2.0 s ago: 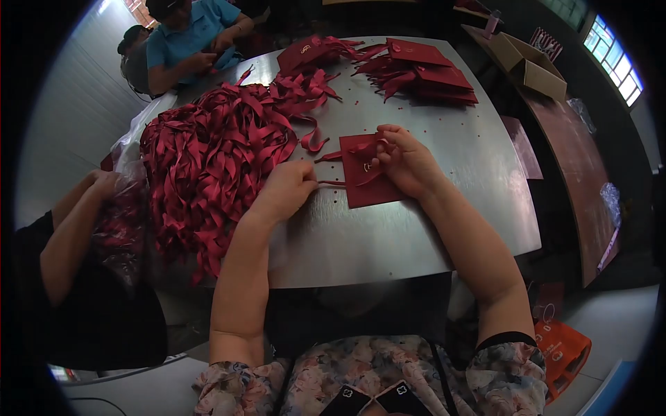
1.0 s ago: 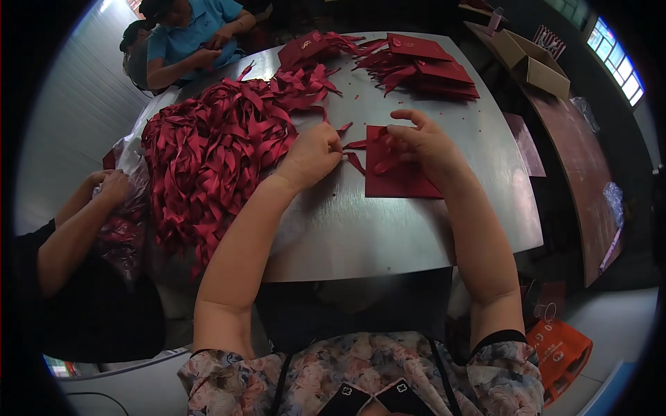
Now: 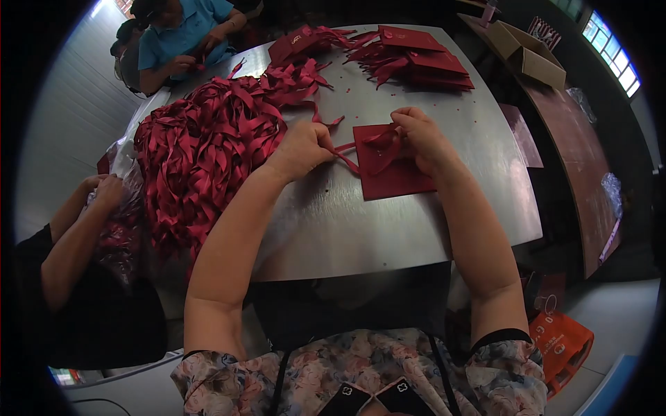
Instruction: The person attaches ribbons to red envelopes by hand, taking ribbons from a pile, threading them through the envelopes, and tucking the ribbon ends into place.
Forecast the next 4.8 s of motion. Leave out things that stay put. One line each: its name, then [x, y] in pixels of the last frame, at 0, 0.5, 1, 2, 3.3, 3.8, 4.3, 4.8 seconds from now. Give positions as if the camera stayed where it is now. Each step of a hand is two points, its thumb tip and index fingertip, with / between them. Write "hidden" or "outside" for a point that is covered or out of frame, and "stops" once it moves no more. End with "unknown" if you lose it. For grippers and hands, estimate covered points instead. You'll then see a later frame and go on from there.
red envelope with gold logo: [392, 161] [391, 164] [391, 164] [378, 161] [389, 195] [370, 193] [370, 192] [381, 193]
red satin ribbon: [369, 158] [362, 163] [340, 170] [323, 156] [335, 204] [312, 209] [311, 208] [333, 212]
red satin ribbon: [315, 110] [315, 110] [315, 110] [315, 110] [315, 110] [315, 110] [330, 88] [473, 88]
left hand: [330, 156]/[328, 153] [322, 169]/[321, 165] [303, 175]/[301, 170] [362, 201]/[369, 161] [323, 212]/[322, 206] [304, 224]/[300, 215] [296, 213]/[292, 207] [337, 188]/[343, 195]
right hand: [392, 115]/[390, 116] [387, 122]/[387, 121] [382, 124]/[382, 129] [382, 198]/[382, 158] [375, 205]/[384, 157] [373, 170]/[374, 140] [342, 85]/[341, 85] [460, 93]/[455, 84]

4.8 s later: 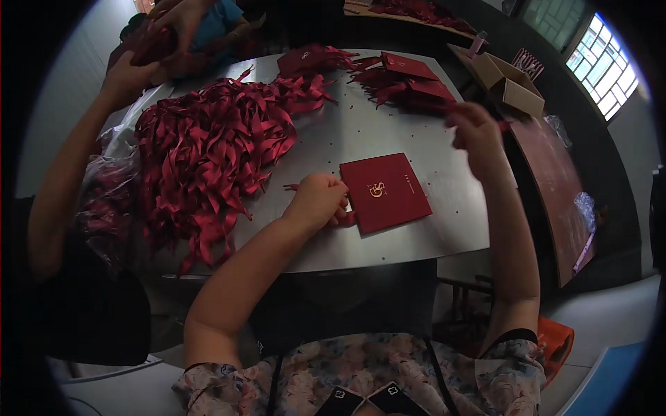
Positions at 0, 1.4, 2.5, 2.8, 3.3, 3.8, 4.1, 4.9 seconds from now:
red envelope with gold logo: [385, 192] [387, 182] [387, 182] [389, 182] [389, 179] [389, 197] [373, 193] [376, 195]
red satin ribbon: [338, 210] [341, 152] [342, 147] [341, 144] [334, 146] [342, 149] [325, 145] [323, 205]
red satin ribbon: [463, 112] [398, 153] [402, 153] [407, 145] [405, 139] [397, 169] [380, 182] [374, 182]
left hand: [344, 188]/[348, 195] [356, 159]/[362, 164] [358, 161]/[361, 158] [363, 163]/[364, 161] [356, 159]/[363, 156] [359, 177]/[365, 178] [335, 169]/[336, 166] [331, 174]/[333, 172]
right hand: [454, 115]/[450, 108] [374, 187]/[376, 178] [376, 173]/[376, 172] [377, 165]/[378, 164] [369, 157]/[371, 151] [376, 185]/[378, 165] [379, 198]/[383, 162] [376, 199]/[376, 169]

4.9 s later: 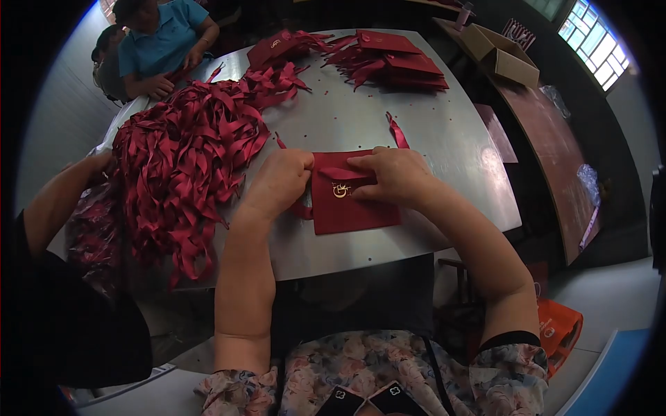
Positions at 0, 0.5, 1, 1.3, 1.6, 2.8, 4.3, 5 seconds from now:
red envelope with gold logo: [354, 191] [353, 193] [354, 189] [356, 188] [358, 188] [349, 164] [339, 131] [352, 143]
red satin ribbon: [299, 206] [299, 208] [303, 205] [307, 204] [308, 204] [308, 198] [288, 120] [304, 121]
red satin ribbon: [356, 173] [355, 173] [355, 168] [356, 167] [357, 165] [348, 153] [342, 116] [357, 121]
left hand: [304, 171]/[307, 169] [305, 180]/[307, 182] [309, 168]/[313, 163] [313, 172]/[319, 163] [316, 167]/[319, 161] [300, 162]/[298, 162] [309, 145]/[307, 142] [319, 153]/[319, 142]
right hand: [356, 194]/[355, 160] [357, 195]/[356, 161] [359, 194]/[358, 159] [360, 192]/[360, 157] [362, 193]/[363, 159] [358, 139]/[353, 133] [400, 127]/[378, 107] [377, 124]/[376, 119]

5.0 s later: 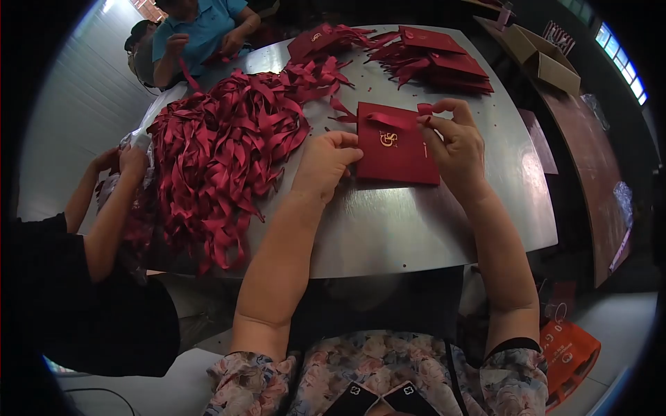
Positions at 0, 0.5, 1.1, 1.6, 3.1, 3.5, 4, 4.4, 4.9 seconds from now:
red envelope with gold logo: [395, 145] [397, 148] [396, 147] [398, 144] [394, 148] [395, 149] [396, 146] [394, 154] [402, 161]
red satin ribbon: [347, 119] [349, 123] [345, 117] [353, 115] [353, 112] [350, 115] [349, 116] [348, 121] [360, 123]
red satin ribbon: [402, 122] [391, 128] [385, 129] [388, 126] [388, 127] [381, 127] [385, 127] [385, 133] [391, 132]
left hand: [361, 152]/[361, 140] [365, 157]/[361, 143] [367, 156]/[368, 140] [366, 151]/[365, 132] [375, 168]/[378, 136] [364, 160]/[367, 146] [366, 151]/[367, 139] [364, 156]/[364, 146] [366, 153]/[366, 145]
right hand: [422, 127]/[422, 122] [405, 149]/[397, 141] [392, 156]/[389, 160] [390, 155]/[386, 149] [391, 158]/[391, 153] [390, 160]/[389, 155] [392, 161]/[393, 156] [387, 165]/[386, 158] [389, 161]/[387, 155]

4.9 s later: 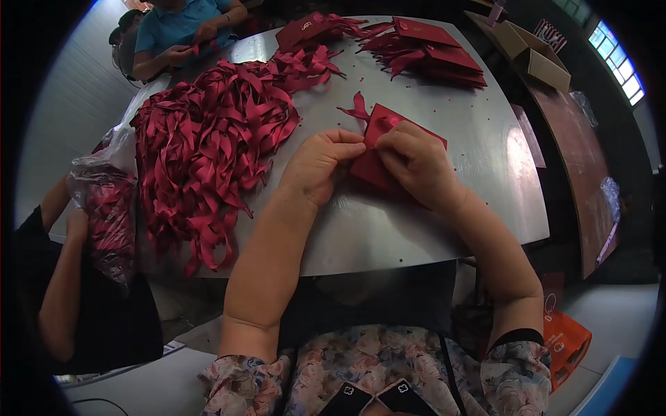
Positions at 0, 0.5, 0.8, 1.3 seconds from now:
red satin ribbon: [388, 124] [384, 120] [383, 123] [377, 133]

